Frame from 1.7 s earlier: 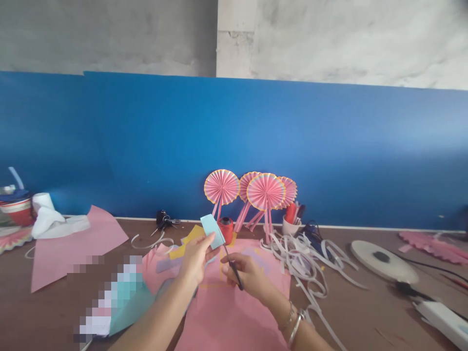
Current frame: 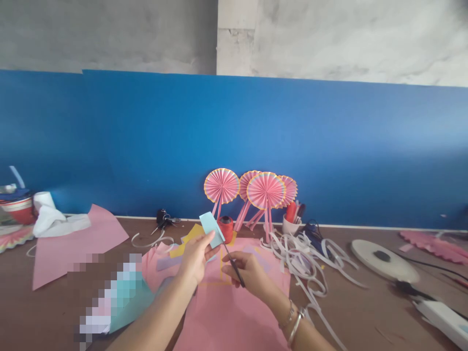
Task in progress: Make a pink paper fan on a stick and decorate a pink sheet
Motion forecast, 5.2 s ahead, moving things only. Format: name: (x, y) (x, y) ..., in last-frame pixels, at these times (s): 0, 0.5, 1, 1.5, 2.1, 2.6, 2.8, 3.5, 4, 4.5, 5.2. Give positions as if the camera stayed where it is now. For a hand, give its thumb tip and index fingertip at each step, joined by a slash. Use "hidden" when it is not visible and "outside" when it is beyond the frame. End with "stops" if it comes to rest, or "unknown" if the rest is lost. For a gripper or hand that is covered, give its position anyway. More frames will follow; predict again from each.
small light blue paper piece: (211, 229) (212, 229) (219, 236) (219, 237) (223, 242) (224, 242) (224, 243) (218, 242) (212, 235) stops
left hand: (218, 233)/(216, 232) (214, 228)/(215, 229) (220, 234)/(221, 238) (220, 234)/(222, 238) (226, 240)/(227, 246) (227, 241)/(226, 250) (226, 242)/(225, 251) (221, 239)/(221, 244) (216, 234)/(214, 238) stops

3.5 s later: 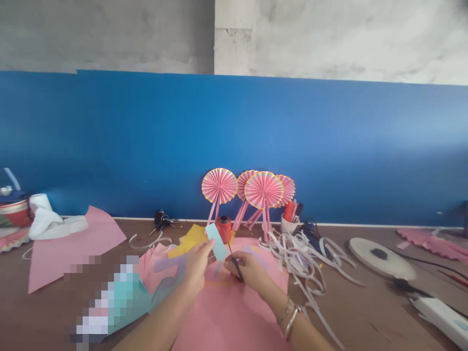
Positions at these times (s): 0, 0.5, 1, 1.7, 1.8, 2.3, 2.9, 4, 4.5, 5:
small light blue paper piece: (216, 242) (210, 235) (211, 235) (210, 235) (210, 235) (209, 235) (214, 239) (218, 242) stops
left hand: (219, 240)/(219, 245) (214, 235)/(212, 238) (213, 235)/(212, 238) (213, 234)/(211, 237) (213, 234)/(211, 237) (213, 235)/(211, 237) (217, 238)/(215, 242) (222, 241)/(221, 245) stops
right hand: (223, 265)/(226, 268) (220, 273)/(221, 269) (223, 275)/(222, 271) (226, 274)/(223, 273) (226, 274)/(223, 273) (227, 275)/(224, 274) (225, 272)/(223, 271) (223, 271)/(222, 268) (220, 269)/(223, 268) (225, 270)/(224, 270)

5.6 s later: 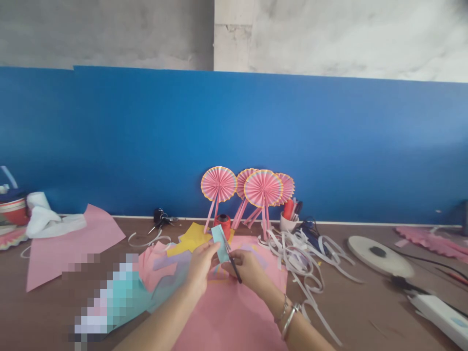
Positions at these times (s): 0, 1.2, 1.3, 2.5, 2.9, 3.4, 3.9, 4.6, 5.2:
small light blue paper piece: (220, 243) (221, 244) (221, 245) (209, 234) (209, 234) (209, 234) (209, 233) (214, 238) (216, 240)
left hand: (223, 243)/(222, 248) (224, 246)/(224, 249) (224, 245)/(223, 248) (211, 236)/(210, 237) (210, 235)/(210, 236) (211, 235)/(209, 235) (210, 235)/(208, 235) (215, 238)/(216, 237) (219, 238)/(220, 241)

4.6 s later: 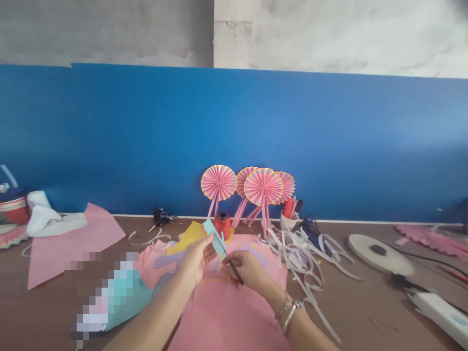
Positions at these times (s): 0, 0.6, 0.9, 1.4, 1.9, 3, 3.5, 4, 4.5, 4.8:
small light blue paper piece: (214, 236) (216, 239) (217, 241) (221, 244) (221, 245) (207, 232) stops
left hand: (215, 236)/(216, 236) (219, 237)/(220, 239) (222, 238)/(223, 240) (225, 242)/(225, 245) (225, 243)/(226, 248) (209, 234)/(209, 235) stops

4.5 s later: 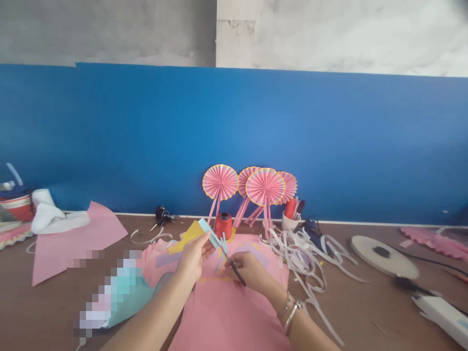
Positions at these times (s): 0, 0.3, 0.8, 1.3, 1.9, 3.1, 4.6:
small light blue paper piece: (208, 232) (209, 232) (212, 233) (217, 237) (218, 238) (221, 241) (212, 234)
left hand: (212, 233)/(211, 234) (212, 233)/(210, 234) (213, 234)/(211, 235) (218, 237)/(218, 238) (219, 237)/(218, 238) (224, 241)/(223, 242) (214, 234)/(213, 236)
right hand: (228, 272)/(226, 274) (229, 272)/(227, 275) (228, 272)/(225, 269) (228, 270)/(225, 268) (230, 270)/(228, 271) (230, 267)/(233, 270) (226, 269)/(224, 255)

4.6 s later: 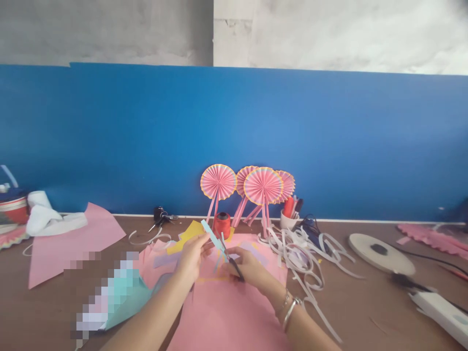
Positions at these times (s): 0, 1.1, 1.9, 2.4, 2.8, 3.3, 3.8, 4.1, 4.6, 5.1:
small light blue paper piece: (210, 234) (208, 233) (209, 234) (212, 235) (212, 235) (215, 237) (217, 241) stops
right hand: (224, 268)/(223, 254) (220, 273)/(222, 268) stops

